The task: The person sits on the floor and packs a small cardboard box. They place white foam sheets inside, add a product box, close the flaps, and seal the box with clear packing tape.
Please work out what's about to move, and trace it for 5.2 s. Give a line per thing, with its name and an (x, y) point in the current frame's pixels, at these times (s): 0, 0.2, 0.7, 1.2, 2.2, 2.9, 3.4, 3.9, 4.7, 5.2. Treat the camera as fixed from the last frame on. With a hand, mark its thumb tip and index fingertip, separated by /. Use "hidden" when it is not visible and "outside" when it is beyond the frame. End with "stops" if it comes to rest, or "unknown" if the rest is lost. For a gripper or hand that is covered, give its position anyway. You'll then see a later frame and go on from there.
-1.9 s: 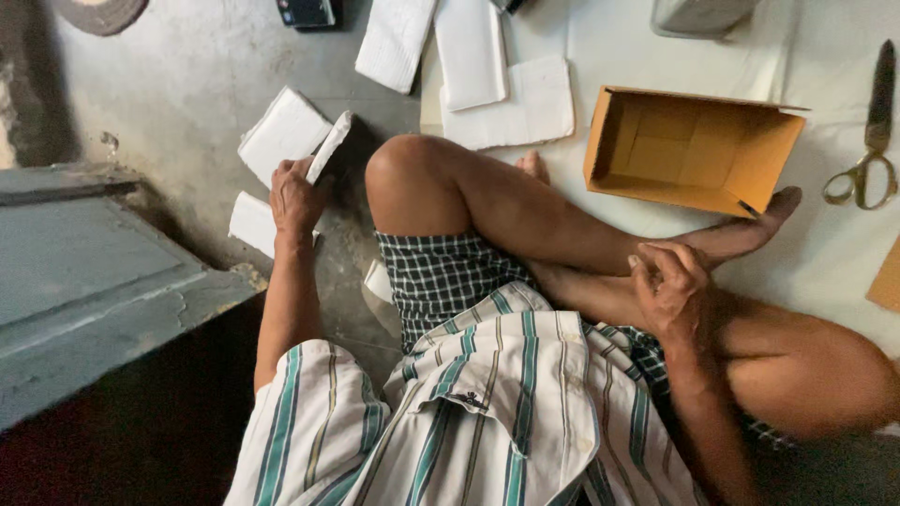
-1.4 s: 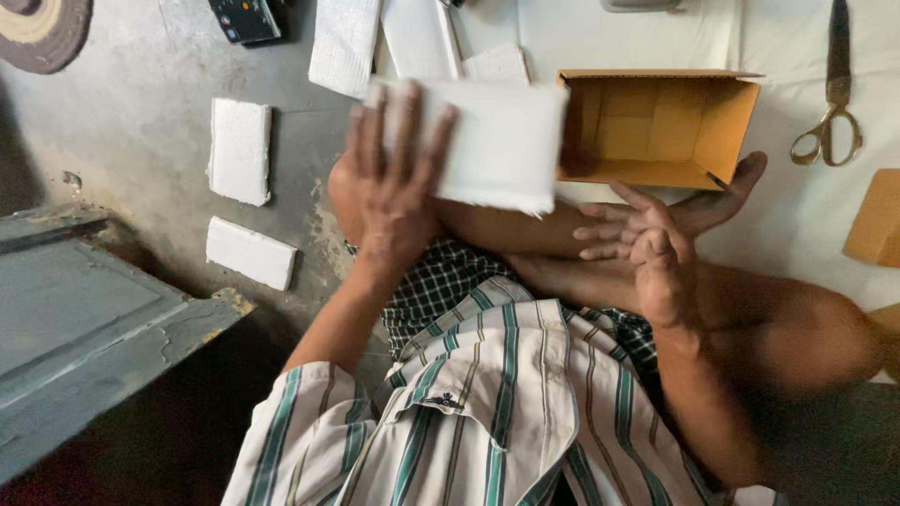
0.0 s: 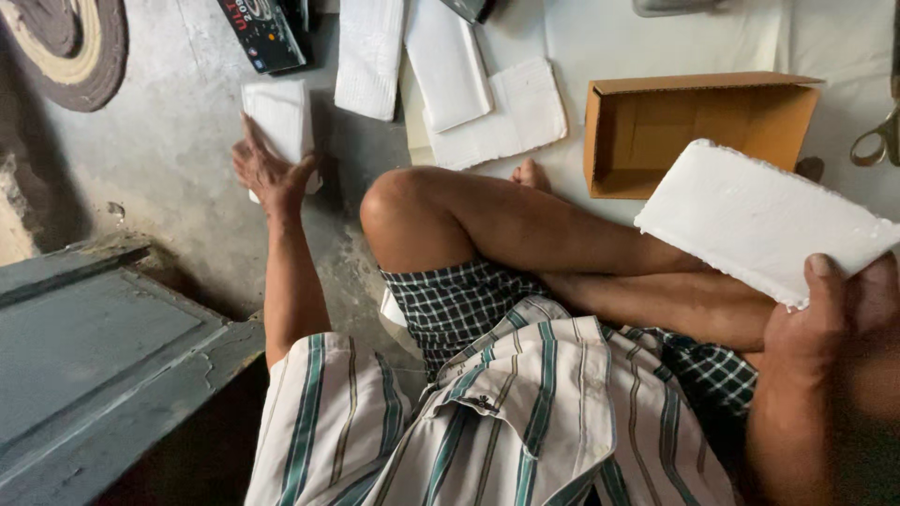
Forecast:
small brown cardboard box: (696, 134) (696, 134) (696, 134) (696, 134) (696, 134) (696, 134) (696, 134) (696, 134) (696, 134) (661, 127)
large white foam sheet: (766, 222) (762, 215) (760, 211) (743, 219) outside outside outside (561, 39) (743, 139) (644, 133)
white foam piece: (288, 157) (384, 70) (436, 123) stops
narrow white foam piece: (276, 119) (359, 39) (425, 59) stops
white foam piece: (392, 308) (392, 308) (345, 196) (289, 63) hidden hidden outside stops
wide ribbed white foam sheet: (503, 118) (503, 118) (503, 118) (503, 118) (503, 118) (517, 98) (626, 50) (502, 52) stops
left hand: (317, 158)/(236, 113) (387, 87)/(319, 25) (413, 296)/(393, 265) (298, 115)/(230, 96) outside/(419, 6) outside outside (499, 45)/(493, 30) (607, 123)/(567, 85) (584, 104)/(561, 123)
right hand: (816, 262)/(833, 230) (819, 258)/(816, 241) (808, 254)/(821, 224) (790, 250)/(804, 220) unknown

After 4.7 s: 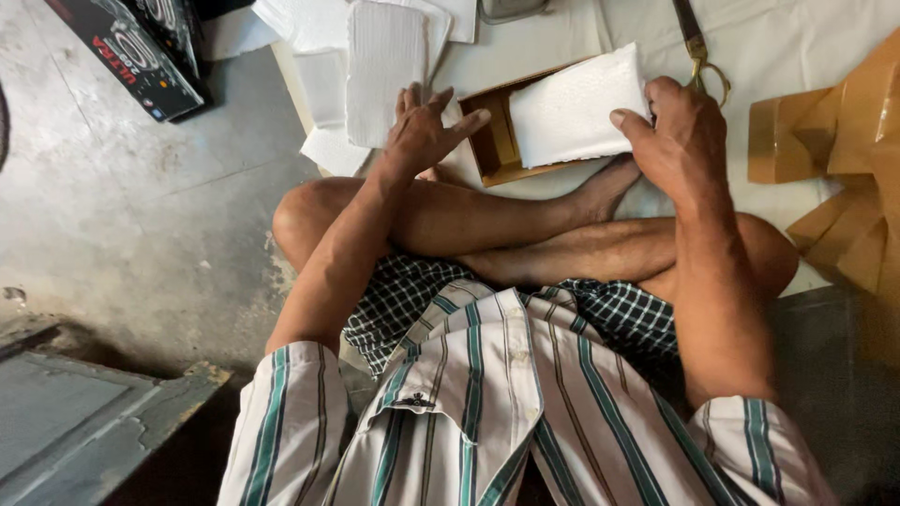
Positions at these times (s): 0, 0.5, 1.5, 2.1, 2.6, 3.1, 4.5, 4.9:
small brown cardboard box: (541, 126) (533, 118) (532, 126) (521, 126) (525, 131) (542, 107) (537, 107) (526, 124)
large white foam sheet: (579, 108) (520, 126) (506, 133) (459, 109) (459, 109) (459, 109) hidden hidden
black printed product box: hidden hidden hidden outside outside outside (529, 105) (532, 120)
left hand: (482, 120)/(445, 95) (460, 108)/(448, 129) (446, 63)/(424, 96) (462, 102)/(437, 94) (464, 102)/(437, 97) (481, 77)/(447, 95) (482, 70)/(449, 89) (472, 73)/(448, 92)
right hand: (617, 115)/(646, 104) (557, 122)/(569, 128) (490, 151)/(507, 119) (385, 5)/outside unknown

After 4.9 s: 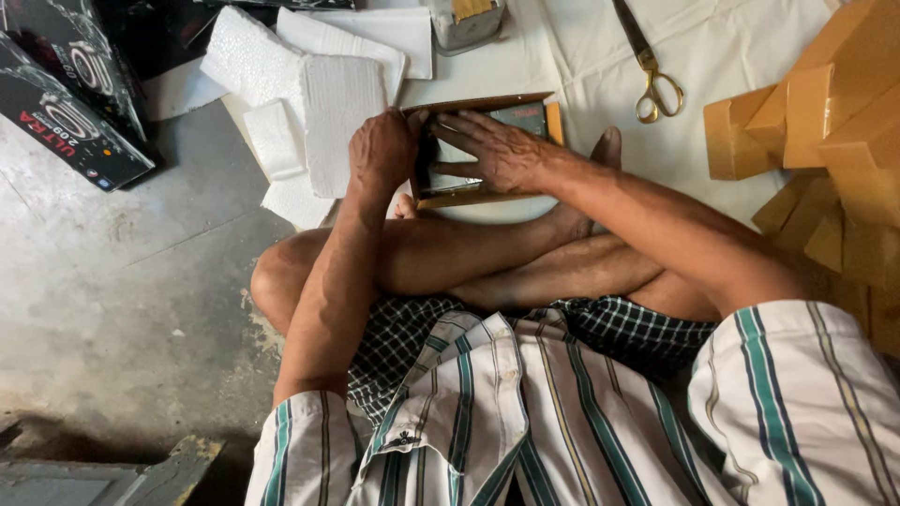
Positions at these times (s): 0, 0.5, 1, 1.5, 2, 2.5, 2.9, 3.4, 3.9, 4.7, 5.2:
small brown cardboard box: (482, 148) (475, 147) (459, 145) (464, 153) (463, 155) (473, 158) (464, 163) (475, 159) (469, 154) (474, 160) (476, 148)
black printed product box: (485, 146) (498, 142) (482, 154) (496, 163) (486, 162) (466, 163) (427, 176) (427, 176) hidden hidden hidden
left hand: (422, 107)/(402, 126) (488, 191)/(486, 127) (485, 195)/(513, 132) (468, 196)/(520, 160) (475, 183)/(520, 156) (480, 187)/(501, 151) (481, 173)/(512, 154) (481, 195)/(480, 167) (498, 207)/(496, 172) (496, 205)/(481, 110) (505, 167)/(470, 109)
right hand: (468, 172)/(430, 166) (462, 188)/(441, 165) (531, 168)/(558, 136) (530, 169)/(543, 152) (547, 154)/(555, 168) (517, 170)/(537, 154) (536, 159)/(539, 143) (421, 150)/(420, 155) (469, 156)/(449, 158) (507, 151)/(498, 150) (515, 160)/(545, 122)

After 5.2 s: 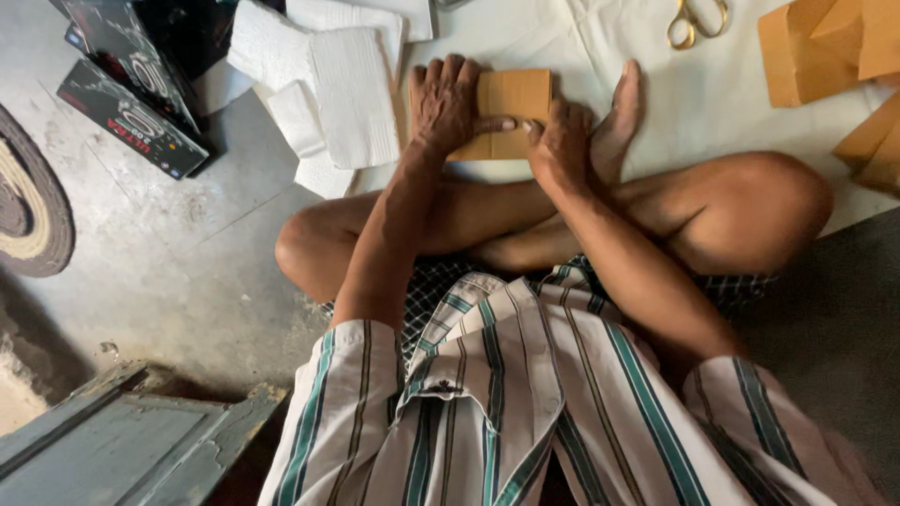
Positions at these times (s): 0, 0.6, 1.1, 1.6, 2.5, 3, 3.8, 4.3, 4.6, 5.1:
small brown cardboard box: (485, 114) (485, 131) (518, 156) (525, 182) (519, 119) (507, 99) (510, 108) (526, 100) (529, 94) (534, 91)
left hand: (515, 132)/(477, 72) (505, 157)/(481, 100) (509, 166)/(487, 132) (516, 154)/(499, 126) (515, 67)/(467, 34) (521, 71)/outside (516, 74)/(450, 5) (516, 50)/(456, 14) (514, 47)/(458, 15) (513, 52)/(463, 15)
right hand: (528, 123)/(559, 79) (540, 141)/(561, 106) (572, 126)/(524, 120) (531, 193)/(523, 147) outside outside outside (516, 9)/outside (518, 10)/outside (507, 12)/outside

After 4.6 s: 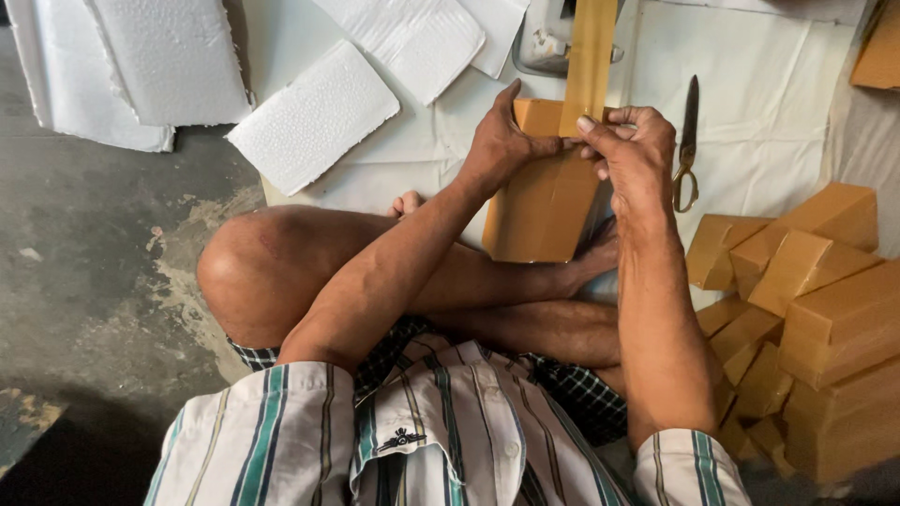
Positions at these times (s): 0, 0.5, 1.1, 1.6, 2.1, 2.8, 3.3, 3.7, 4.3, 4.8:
small brown cardboard box: (546, 183) (550, 183) (559, 182) (551, 184) (546, 210) (553, 223) (557, 224) (550, 225) (545, 224) (541, 223)
tan packing tape: (588, 70) (584, 79) (578, 83) (583, 71) (570, 118) (573, 130) (579, 133) (580, 127) (574, 122) (565, 127)
left hand: (564, 144)/(513, 81) (560, 148)/(519, 85) (568, 150)/(532, 98) (501, 66)/(545, 94) (552, 104)/(559, 123) (581, 170)/(558, 177) (587, 167)/(566, 186) (581, 170)/(556, 191) (580, 161)/(561, 187) (506, 87)/(542, 138)
right hand: (585, 122)/(607, 112) (578, 119)/(605, 114) (563, 130)/(629, 104) (566, 149)/(573, 119) (537, 217)/(577, 177) (535, 247)/(588, 190) (575, 220)/(606, 194) (557, 200)/(587, 193) (580, 190)/(576, 182) (577, 236)/(561, 212)

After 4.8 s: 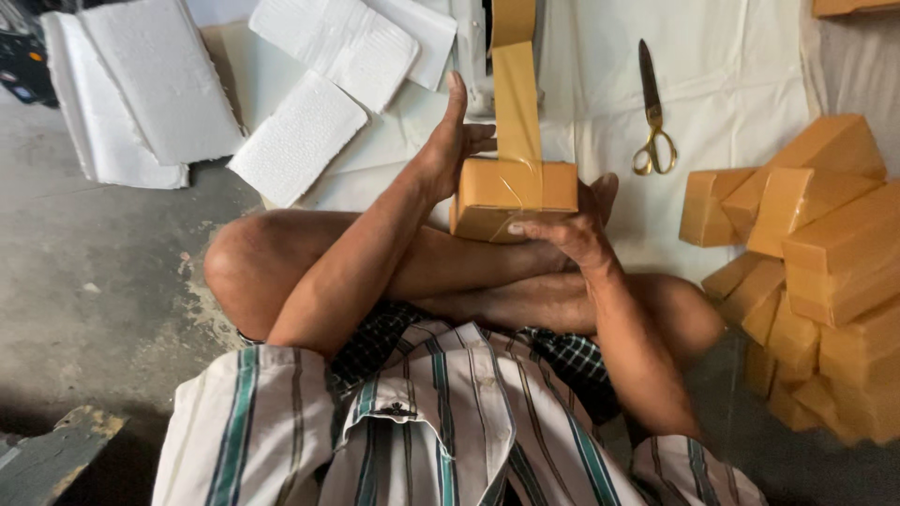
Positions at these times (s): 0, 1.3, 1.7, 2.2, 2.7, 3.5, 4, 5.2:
small brown cardboard box: (515, 200) (503, 189) (496, 210) (494, 187) (501, 182) (504, 178) stops
tan packing tape: (516, 105) (504, 106) (505, 118) (495, 128) (501, 138) (502, 144) (499, 146) (505, 156)
left hand: (454, 79)/(509, 122) (479, 151)/(478, 109) (479, 89)/(492, 68) (476, 121)/(458, 123) (456, 101)/(463, 117) (453, 94)/(469, 114) (455, 96)/(471, 113) (456, 105)/(474, 114)
right hand: (549, 206)/(532, 186) (532, 161)/(508, 158) (531, 197)/(509, 157) (536, 197)/(527, 142) (590, 159)/(541, 132) (561, 165)/(539, 138) (551, 165)/(542, 137) (549, 167)/(545, 139)

